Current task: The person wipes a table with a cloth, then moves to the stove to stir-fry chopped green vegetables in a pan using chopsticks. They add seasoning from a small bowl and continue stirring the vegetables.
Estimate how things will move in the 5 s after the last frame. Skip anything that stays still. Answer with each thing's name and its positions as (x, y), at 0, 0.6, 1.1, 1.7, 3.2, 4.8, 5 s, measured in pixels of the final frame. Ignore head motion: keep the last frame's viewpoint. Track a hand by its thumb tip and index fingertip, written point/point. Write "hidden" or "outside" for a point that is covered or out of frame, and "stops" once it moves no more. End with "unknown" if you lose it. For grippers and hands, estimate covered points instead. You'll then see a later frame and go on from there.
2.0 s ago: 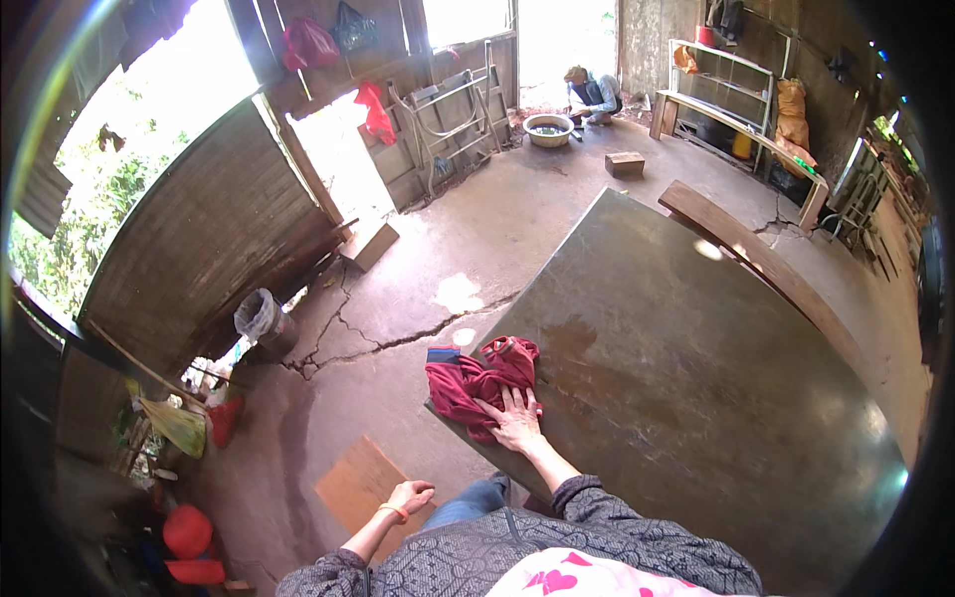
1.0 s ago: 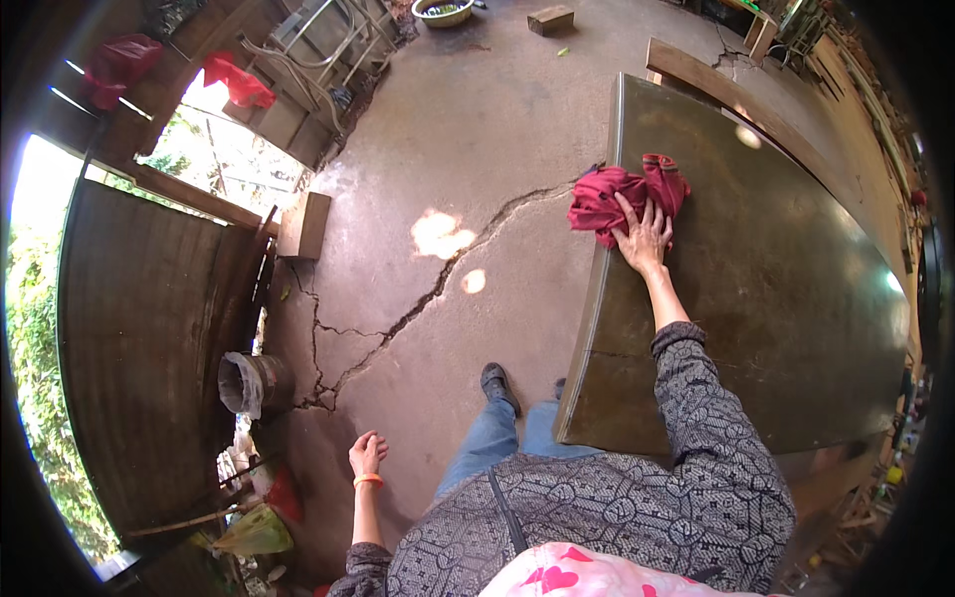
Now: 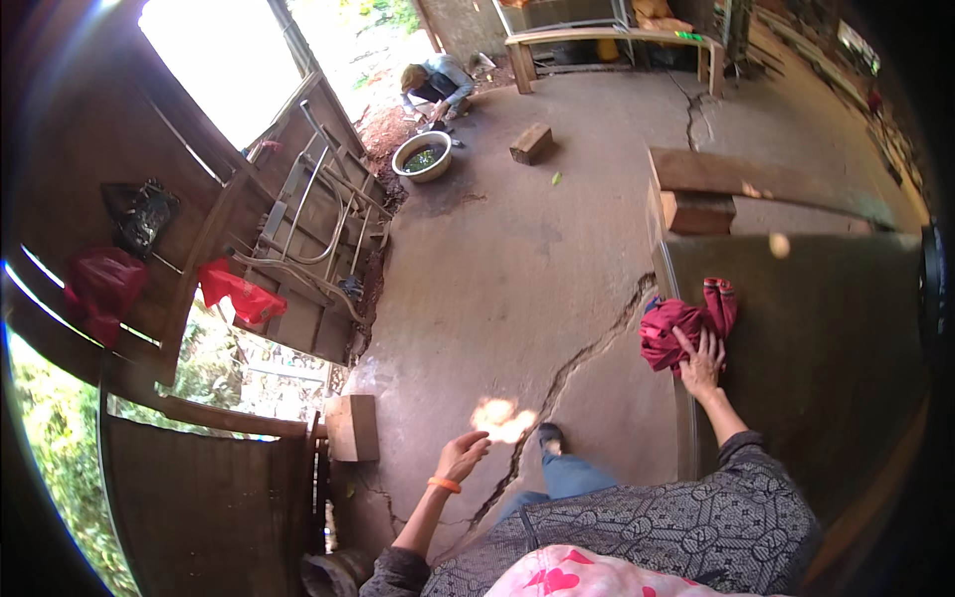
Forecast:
dark red cloth: (683, 325) (357, 274) (338, 171) (288, 194) hidden (394, 134) (419, 170)
blue shirt: hidden hidden (243, 145) (243, 145) (241, 135) (328, 88) (375, 172)
left hand: (484, 439)/(489, 434) (328, 259)/(360, 259) (326, 175)/(329, 173) (273, 196)/(275, 200) (302, 162)/(303, 167) (376, 145)/(382, 170) (408, 182)/(427, 203)
right hand: (684, 359)/(679, 330) (360, 283)/(354, 282) (342, 163)/(340, 173) (285, 127)/(286, 133) (225, 152)/(224, 154) (299, 104)/(297, 101) (334, 130)/(339, 128)

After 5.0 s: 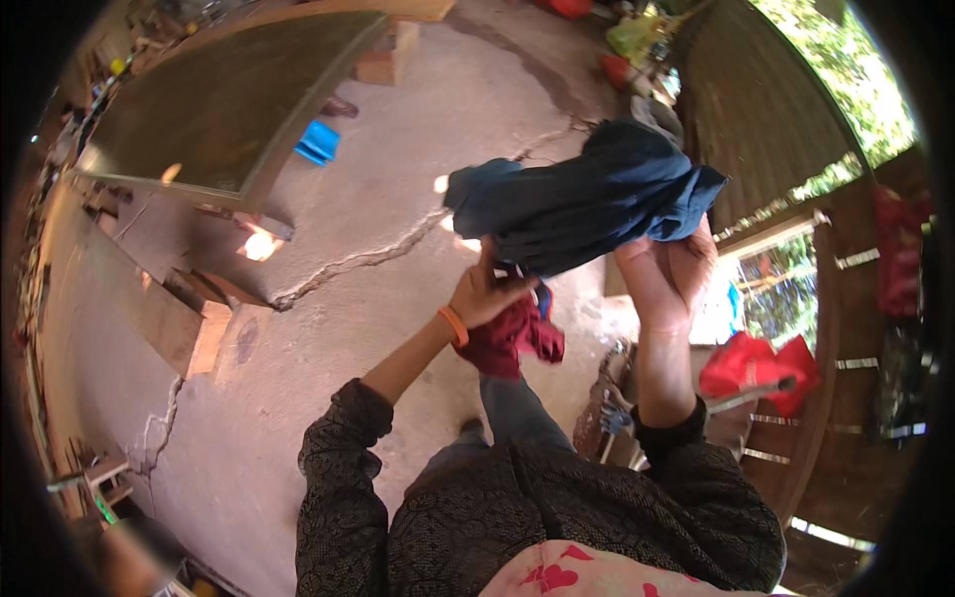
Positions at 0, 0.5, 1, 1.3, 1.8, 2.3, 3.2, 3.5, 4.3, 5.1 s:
dark red cloth: (507, 331) (334, 92) (244, 93) (251, 250) (235, 306) (308, 324) (272, 292) (254, 288) (345, 157) (460, 84)
blue shirt: (589, 201) outside (314, 53) (285, 217) (281, 246) (283, 242) (266, 225) (277, 214) (319, 144) hidden
left hand: (530, 284)/(501, 237) (333, 56)/(336, 64) (213, 68)/(217, 60) (238, 228)/(241, 217) (229, 281)/(224, 276) (291, 305)/(278, 314) (253, 287)/(251, 293) (238, 270)/(234, 273) (348, 147)/(345, 143) (452, 75)/(456, 79)
right hand: (702, 202)/(685, 163) outside (313, 49)/(306, 47) (299, 250)/(298, 249) (288, 298)/(276, 294) (322, 188)/(322, 188) (263, 196)/(258, 187) (297, 180)/(298, 167) (380, 159)/(386, 155) (465, 86)/(462, 85)

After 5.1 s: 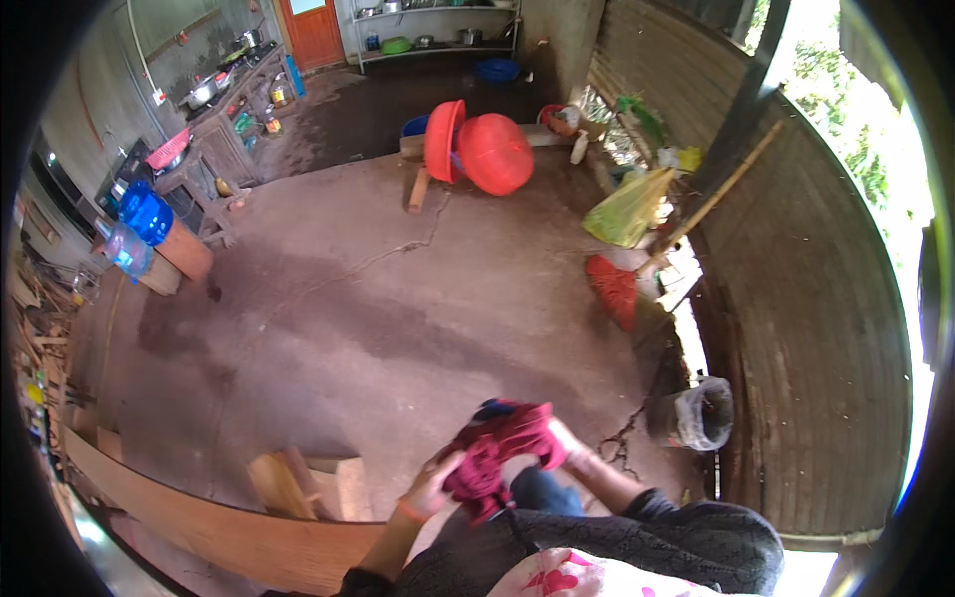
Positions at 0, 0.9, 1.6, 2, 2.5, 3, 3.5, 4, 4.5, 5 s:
dark red cloth: (500, 452) (314, 178) (275, 106) (246, 117) (230, 108) (234, 106) (235, 97) (239, 71) (277, 47) (277, 41)
left hand: (461, 451)/(476, 440) (297, 180)/(313, 180) (261, 109)/(268, 110) (233, 121)/(238, 120) (217, 116)/(222, 117) (226, 111)/(227, 115) (228, 100)/(227, 106) (239, 80)/(240, 85) (269, 49)/(270, 52) (274, 44)/(273, 48)
right hand: (514, 442)/(502, 433) (315, 171)/(301, 180) (318, 83)/(319, 88) (257, 68)/(253, 69) (190, 77)/(193, 77) (159, 90)/(160, 89) (172, 78)/(171, 81) (245, 55)/(233, 62) (290, 39)/(288, 43) (277, 38)/(274, 41)

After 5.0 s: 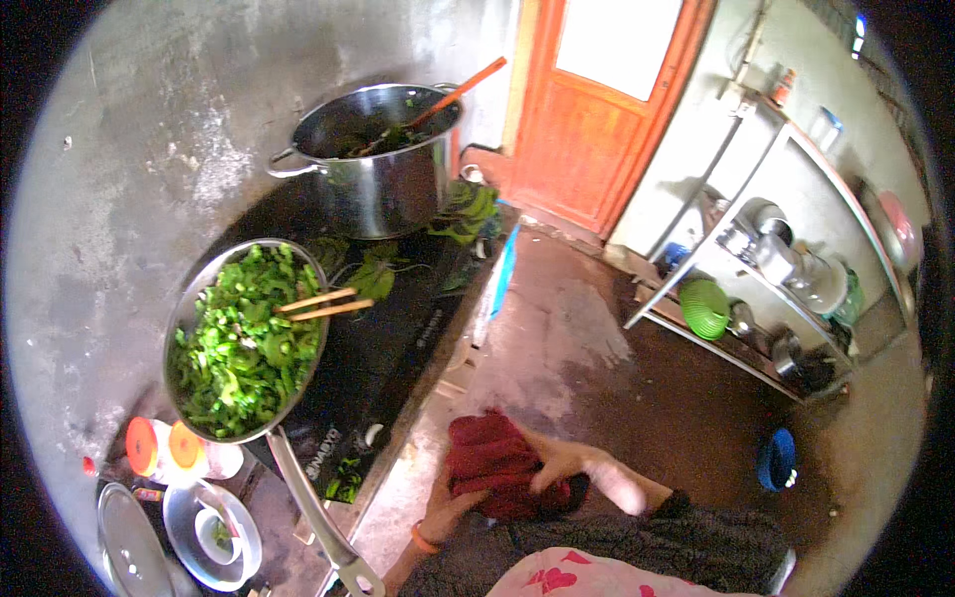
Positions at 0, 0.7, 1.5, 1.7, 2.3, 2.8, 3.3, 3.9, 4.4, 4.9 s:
dark red cloth: (504, 467) (515, 308) (513, 311) (464, 292) (440, 204) (433, 221) (419, 297) outside hidden hidden
steel pot of stew with wooden spoon: (376, 158) (376, 158) (376, 158) (376, 158) (371, 144) (378, 149) (442, 182) outside hidden hidden
left hand: (486, 495)/(471, 449) (490, 343)/(489, 329) (458, 409)/(384, 385) (307, 310)/(256, 283) (248, 237)/(251, 230) (250, 213)/(255, 208) (290, 284)/(307, 277) outside unknown
right hand: (517, 470)/(491, 423) (541, 275)/(520, 254) (545, 132)/(523, 136) (581, 231)/(540, 242) (496, 100)/(487, 98) (455, 78)/(443, 77) (514, 50)/(497, 46) outside unknown

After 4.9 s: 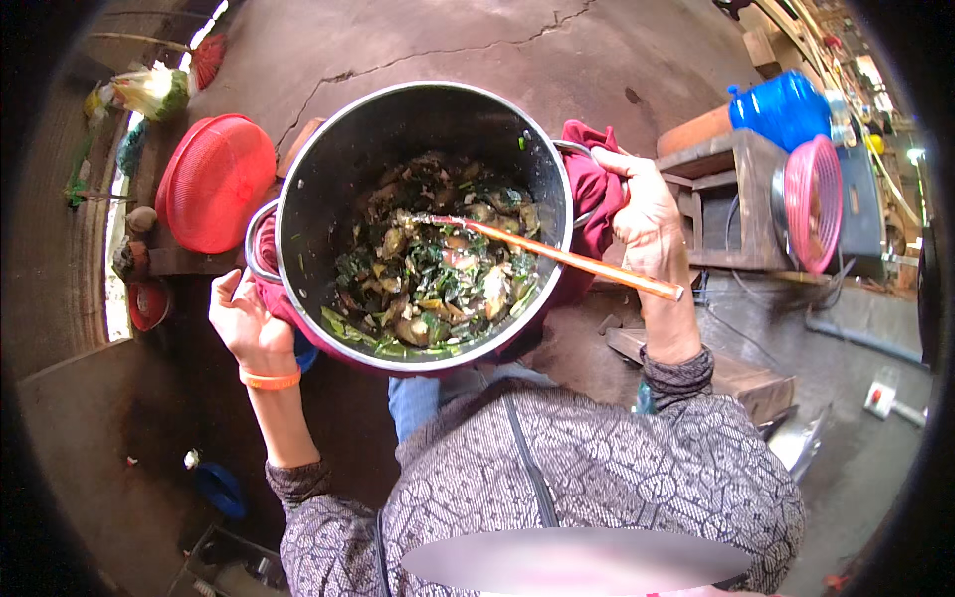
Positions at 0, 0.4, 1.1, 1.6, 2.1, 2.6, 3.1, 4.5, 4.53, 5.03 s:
dark red cloth: (588, 201) outside outside outside outside outside outside outside outside outside
steel pot of stew with wooden spoon: (424, 227) outside outside outside outside outside hidden hidden hidden hidden
left hand: (241, 258)/(258, 234) outside outside outside outside unknown
right hand: (607, 150)/(593, 139) outside outside outside outside outside outside outside outside outside

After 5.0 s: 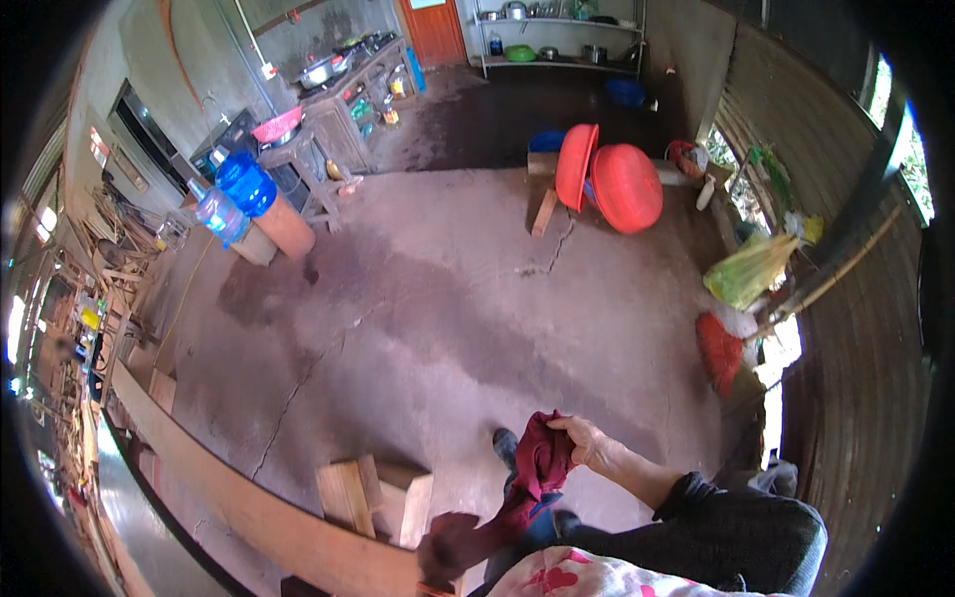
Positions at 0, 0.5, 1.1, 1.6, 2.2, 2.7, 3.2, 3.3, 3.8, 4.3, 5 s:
dark red cloth: (522, 485) (464, 235) (417, 106) (375, 47) (393, 34) (374, 45) (363, 38) (361, 35) (363, 48) (358, 38) (358, 38)
left hand: (451, 521)/(458, 518) (407, 269)/(415, 266) (397, 145)/(406, 150) (390, 88)/(391, 90) (396, 60)/(404, 64) (378, 64)/(388, 67) (366, 52)/(365, 52) (363, 46)/(361, 46) (360, 62)/(357, 58) (372, 57)/(367, 53) (308, 69)/(309, 73)
right hand: (546, 423)/(537, 426) (565, 257)/(556, 260) (453, 136)/(449, 139) (381, 71)/(382, 78) (409, 60)/(409, 61) (386, 64)/(388, 64) (389, 58)/(393, 58) (395, 58)/(398, 60) (393, 50)/(394, 52) (356, 42)/(354, 44) (315, 58)/(311, 58)

